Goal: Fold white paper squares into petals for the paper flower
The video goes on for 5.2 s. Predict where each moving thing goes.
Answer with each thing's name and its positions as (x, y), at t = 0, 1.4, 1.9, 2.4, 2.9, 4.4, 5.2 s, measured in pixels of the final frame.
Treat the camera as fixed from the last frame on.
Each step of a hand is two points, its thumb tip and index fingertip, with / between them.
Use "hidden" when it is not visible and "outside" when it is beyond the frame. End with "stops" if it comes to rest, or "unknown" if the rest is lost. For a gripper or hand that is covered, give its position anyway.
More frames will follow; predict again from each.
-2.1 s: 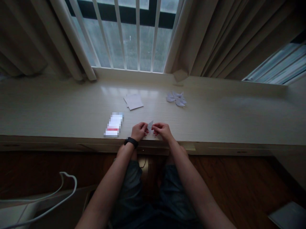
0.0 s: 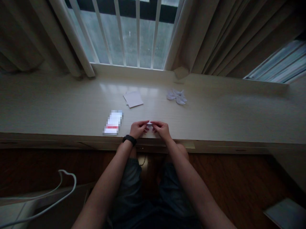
left hand: (149, 124)/(150, 121) (153, 129)/(150, 129) (153, 129)/(149, 131) (151, 125)/(150, 127) (150, 124)/(149, 127) (148, 122)/(147, 126) (149, 123)/(148, 123)

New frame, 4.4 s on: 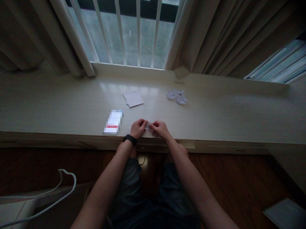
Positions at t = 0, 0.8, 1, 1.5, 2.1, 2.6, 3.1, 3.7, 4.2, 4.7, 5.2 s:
left hand: (148, 121)/(147, 125) (149, 123)/(148, 122) (150, 123)/(149, 122) (150, 124)/(151, 122) (148, 123)/(149, 123) (149, 124)/(148, 124) (144, 121)/(142, 122) (148, 126)/(148, 123) stops
right hand: (149, 125)/(151, 128) (153, 121)/(153, 121) (152, 123)/(151, 122) (152, 125)/(149, 123) (153, 124)/(151, 123) (154, 124)/(153, 124) (156, 124)/(155, 122) (156, 125)/(152, 122) (158, 126)/(154, 121) (152, 126)/(150, 124) (153, 125)/(152, 122)

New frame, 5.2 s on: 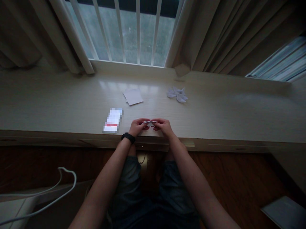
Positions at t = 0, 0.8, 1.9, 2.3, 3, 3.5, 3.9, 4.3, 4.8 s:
left hand: (150, 123)/(150, 121) (150, 122)/(150, 123) (151, 123)/(150, 121) (151, 125)/(151, 119) (152, 128)/(148, 126) (151, 126)/(148, 127) (152, 128)/(150, 124) stops
right hand: (153, 123)/(152, 120) (153, 124)/(151, 123) (154, 127)/(153, 119) (154, 126)/(151, 123) (155, 127)/(153, 127) (152, 126)/(154, 125) (152, 124)/(154, 120) (150, 125)/(150, 123) (148, 124)/(149, 121)

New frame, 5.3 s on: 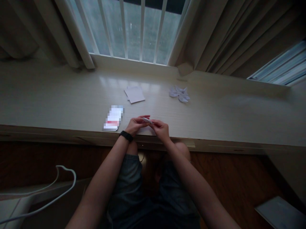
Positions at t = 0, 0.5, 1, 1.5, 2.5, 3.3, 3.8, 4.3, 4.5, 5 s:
folded white paper: (147, 121) (146, 121) (146, 122) (148, 123) (152, 124) (151, 123) (154, 122) (153, 123) stops
left hand: (149, 124)/(149, 122) (149, 122)/(147, 115) (149, 121)/(147, 121) (149, 120)/(148, 120) (153, 125)/(152, 124) (155, 124)/(152, 120) (153, 121)/(147, 119) (153, 125)/(149, 120) stops
right hand: (149, 124)/(149, 121) (148, 125)/(146, 124) (148, 124)/(147, 126) (151, 123)/(151, 124) (153, 125)/(153, 124) (157, 124)/(154, 124) (154, 124)/(162, 114) (153, 127)/(155, 117) (152, 126)/(155, 118) (154, 128)/(156, 122)

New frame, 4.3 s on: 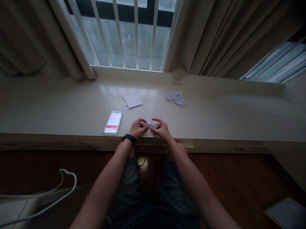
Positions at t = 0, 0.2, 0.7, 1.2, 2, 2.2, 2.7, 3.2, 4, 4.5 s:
left hand: (150, 127)/(146, 123) (149, 128)/(147, 123) (149, 129)/(148, 123) (150, 128)/(148, 128) (149, 125)/(149, 128) (149, 123)/(148, 128) (149, 123)/(148, 129) (148, 124)/(147, 129) (150, 127)/(148, 127) (150, 127)/(149, 126)
right hand: (150, 129)/(152, 120) (149, 129)/(152, 121) (151, 130)/(153, 124) (151, 129)/(153, 128) (153, 127)/(154, 127) (154, 124)/(153, 127) (153, 123)/(153, 127) (152, 125)/(152, 127) stops

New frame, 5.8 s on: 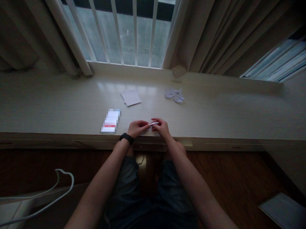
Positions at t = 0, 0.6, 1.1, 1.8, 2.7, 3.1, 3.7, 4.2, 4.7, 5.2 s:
right hand: (152, 125)/(151, 120) (150, 124)/(148, 124) (150, 126)/(149, 122) (151, 124)/(150, 123) (153, 125)/(152, 125) (154, 125)/(153, 122) (152, 126)/(149, 125) (150, 125)/(149, 128) (153, 123)/(152, 126) (151, 125)/(151, 125)

